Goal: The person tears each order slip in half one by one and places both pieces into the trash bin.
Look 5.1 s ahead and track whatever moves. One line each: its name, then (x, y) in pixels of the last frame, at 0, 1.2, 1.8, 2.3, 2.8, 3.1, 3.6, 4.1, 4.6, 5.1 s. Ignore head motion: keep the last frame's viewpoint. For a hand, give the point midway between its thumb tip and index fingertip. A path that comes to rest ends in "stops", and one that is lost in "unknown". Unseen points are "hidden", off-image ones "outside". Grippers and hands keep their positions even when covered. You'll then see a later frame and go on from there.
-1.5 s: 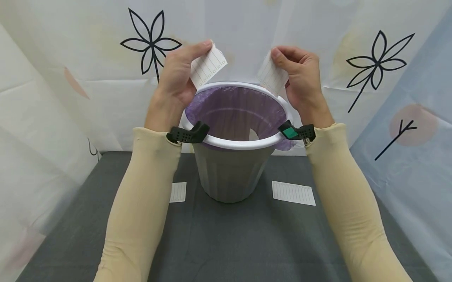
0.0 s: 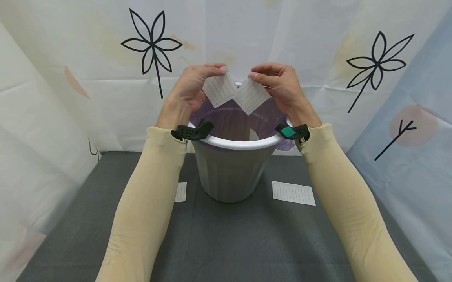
left hand: (226, 68) (232, 67) (216, 106) (200, 143) (197, 174) (199, 181) (202, 188) (202, 191) (185, 186) (151, 183)
right hand: (250, 72) (250, 82) (263, 119) (275, 149) (270, 179) (265, 184) (258, 188) (250, 192) (237, 200) (224, 208)

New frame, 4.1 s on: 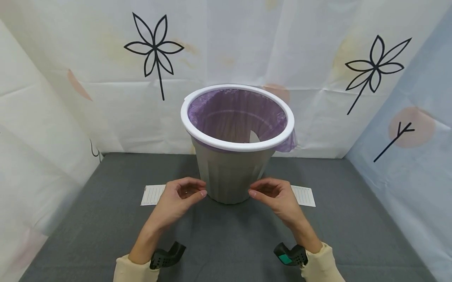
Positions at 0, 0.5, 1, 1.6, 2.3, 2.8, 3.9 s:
white lined order slip: (155, 195) (155, 195) (155, 195) (155, 195) (163, 194) (161, 194) (160, 208)
left hand: (204, 191) (187, 187) (152, 184) (149, 188) (149, 190) (150, 192) (153, 201)
right hand: (251, 193) (238, 200) (225, 209) (196, 214) (168, 195) (171, 189) (171, 199)

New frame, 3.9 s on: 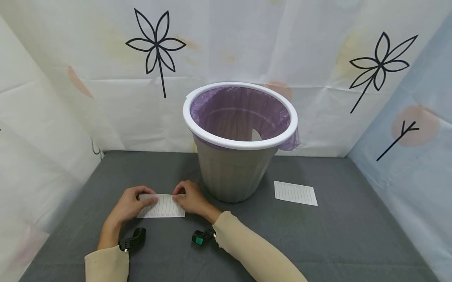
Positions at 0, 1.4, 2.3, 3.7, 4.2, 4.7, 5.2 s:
white lined order slip: (162, 206) (220, 201) (244, 192) (246, 194) (246, 196) (244, 198) (243, 195)
left hand: (154, 199) (204, 196) (235, 189) (242, 192) (241, 192) (238, 191) (237, 189)
right hand: (172, 197) (227, 194) (250, 188) (246, 191) stops

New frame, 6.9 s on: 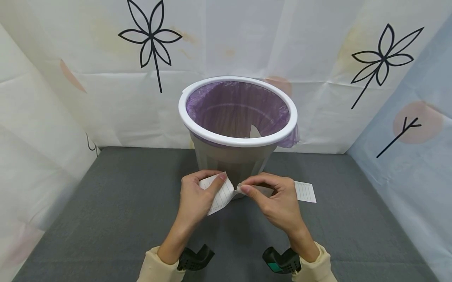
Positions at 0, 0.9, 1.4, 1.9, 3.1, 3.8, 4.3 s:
white lined order slip: (227, 193) (224, 193) (220, 191) (203, 186) (159, 168) (169, 103) (198, 65)
torn half of white order slip: hidden hidden hidden (270, 188) (299, 173) (301, 116) (282, 76)
left hand: (225, 177) (223, 178) (220, 176) (209, 170) (157, 144) (166, 71) (198, 39)
right hand: (241, 189) (248, 184) (251, 182) (269, 174) (304, 156) (303, 90) (282, 51)

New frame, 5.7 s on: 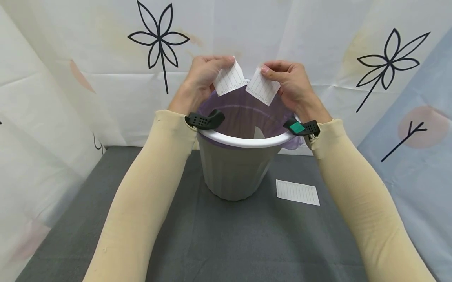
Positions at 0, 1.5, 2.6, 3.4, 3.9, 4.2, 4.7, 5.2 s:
left hand: (235, 59) (243, 75) (256, 91) (228, 165) (225, 181) (229, 184) (245, 195) (274, 209)
right hand: (259, 67) (255, 76) (276, 91) (297, 166) (298, 181) (304, 178) (320, 173) (315, 182)

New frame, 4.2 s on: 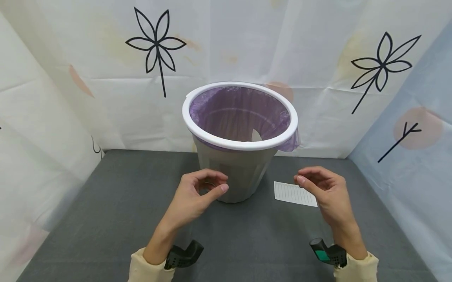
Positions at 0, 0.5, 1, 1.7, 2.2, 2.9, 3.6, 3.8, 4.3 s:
white lined order slip: (295, 194) (295, 194) (295, 194) (296, 193) (297, 195) (295, 202) (290, 200) (286, 202) (264, 204)
left hand: (225, 186) (241, 196) (270, 210) (285, 191) (285, 192) (284, 195) (279, 195) (275, 195) (251, 196)
right hand: (299, 179) (315, 174) (311, 183) (304, 195) (303, 197) (301, 196) (297, 193) (294, 193) (276, 195)

